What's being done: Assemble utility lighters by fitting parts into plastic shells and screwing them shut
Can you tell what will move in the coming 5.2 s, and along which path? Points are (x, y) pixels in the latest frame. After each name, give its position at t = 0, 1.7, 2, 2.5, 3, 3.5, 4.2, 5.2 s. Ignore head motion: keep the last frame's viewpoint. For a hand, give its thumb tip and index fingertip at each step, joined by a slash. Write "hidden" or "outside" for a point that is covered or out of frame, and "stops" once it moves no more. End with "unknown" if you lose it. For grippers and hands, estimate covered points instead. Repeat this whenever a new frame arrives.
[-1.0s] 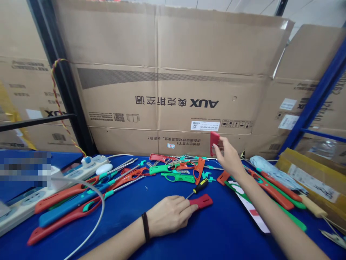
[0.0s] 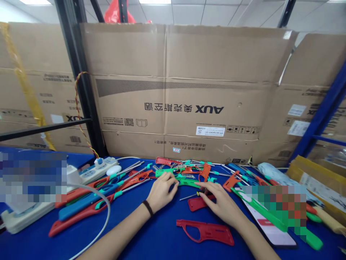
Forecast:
metal nozzle tube with green collar and wires: hidden (199, 159) (197, 144) (208, 178) (216, 178) (216, 182) (220, 183) (213, 193)
green lighter shell half: (164, 173) (164, 173) (164, 173) (164, 173) (164, 173) (192, 172) hidden (166, 178)
left hand: (177, 183)/(178, 185) (195, 159)/(193, 155) (195, 146)/(194, 147) (208, 176)/(209, 174) (190, 184)/(187, 158) (190, 176)/(190, 176) (178, 172)/(178, 164) (194, 210)/(189, 189)
right hand: (202, 193)/(195, 184) (209, 189)/(201, 189) (209, 188)/(203, 188) (212, 183)/(211, 167) (212, 178)/(207, 174) (212, 182)/(206, 180) (215, 181)/(210, 181) (207, 189)/(203, 190)

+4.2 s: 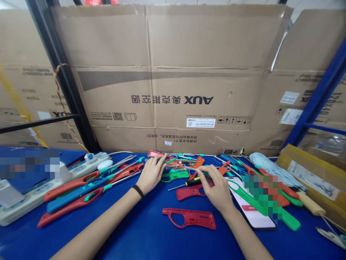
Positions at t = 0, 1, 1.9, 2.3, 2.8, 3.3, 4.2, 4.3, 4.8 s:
red lighter shell half (inner side up): (190, 218) (190, 218) (178, 223) (152, 203) (161, 195) (159, 195) (161, 195) stops
metal nozzle tube with green collar and wires: (204, 174) (198, 183) (201, 179) (200, 189) (193, 197) (192, 203) (195, 200) stops
left hand: (166, 164)/(168, 157) (180, 199)/(176, 180) (185, 235)/(185, 192) (148, 210)/(159, 183) (167, 209)/(170, 187) (164, 205)/(169, 192) (164, 202)/(169, 190) stops
right hand: (200, 172)/(196, 172) (192, 180)/(188, 181) (195, 177)/(193, 178) (189, 186)/(186, 188) (183, 193)/(180, 196) (179, 197)/(178, 203) (181, 193)/(179, 198) stops

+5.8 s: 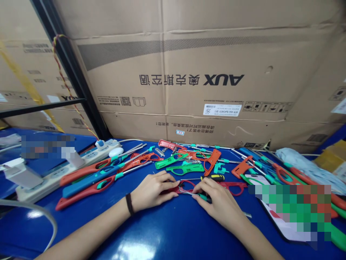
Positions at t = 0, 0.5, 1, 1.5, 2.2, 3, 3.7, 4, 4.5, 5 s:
metal nozzle tube with green collar and wires: (211, 200) (210, 197) (211, 200) (211, 199) (212, 200) (212, 202) (211, 200) (210, 197) (214, 191) (221, 195)
left hand: (177, 195)/(181, 186) (176, 198)/(181, 189) (177, 198)/(183, 186) (176, 198)/(186, 196) (175, 197)/(187, 196) (177, 196)/(185, 196) (172, 193)/(181, 194) stops
right hand: (197, 195)/(195, 195) (196, 190)/(196, 193) (196, 195)/(191, 195) (198, 194)/(192, 195) (198, 198)/(192, 200) (196, 197)/(190, 197) (203, 201)/(201, 189) (201, 196)/(199, 193) (206, 191)/(203, 190) (212, 198)/(210, 192)

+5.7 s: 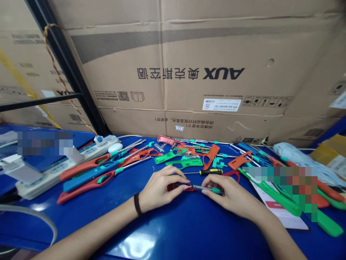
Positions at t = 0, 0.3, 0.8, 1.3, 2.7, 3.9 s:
metal nozzle tube with green collar and wires: (220, 191) (220, 192) (217, 193) (217, 192) (213, 195) (209, 196)
left hand: (186, 187)/(191, 185) (189, 187)/(193, 187) (190, 191)/(192, 193) (183, 193)/(187, 182) (178, 194)/(180, 194) (180, 197)/(183, 195)
right hand: (205, 191)/(203, 191) (205, 191)/(202, 191) (202, 192)/(200, 195) (202, 191)/(202, 192) (201, 193)/(193, 193) (196, 193)/(191, 196)

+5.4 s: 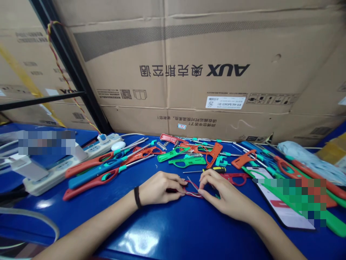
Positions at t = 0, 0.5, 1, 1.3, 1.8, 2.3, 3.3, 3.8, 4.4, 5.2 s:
red lighter shell half (inner side up): (176, 190) (177, 194) (177, 195) (176, 197) (185, 197) stops
metal nozzle tube with green collar and wires: (217, 197) (218, 202) (218, 202) (218, 203) (220, 203) (222, 205) (225, 206) stops
small clear gas cartridge with valve: hidden hidden hidden hidden hidden (198, 147) (180, 184) stops
left hand: (183, 195)/(187, 197) (184, 200)/(189, 201) (184, 200)/(189, 202) (186, 202)/(190, 203) (198, 156)/(195, 153) (200, 154)/(198, 152) (177, 185)/(184, 182) stops
right hand: (203, 190)/(203, 193) (194, 196)/(195, 197) (194, 199)/(196, 199) (195, 198)/(198, 198) (195, 194)/(190, 191) (193, 191)/(192, 192) stops

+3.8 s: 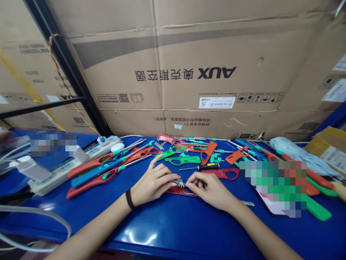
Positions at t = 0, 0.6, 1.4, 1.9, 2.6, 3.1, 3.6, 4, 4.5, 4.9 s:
right hand: (187, 185)/(187, 188) (188, 184)/(188, 188) (188, 185)/(188, 188) (203, 167)/(207, 173) (201, 177)/(204, 178) (185, 172)/(184, 176) (187, 190)/(191, 188) (188, 184)/(189, 185) (188, 184)/(185, 185) (187, 182)/(185, 185)

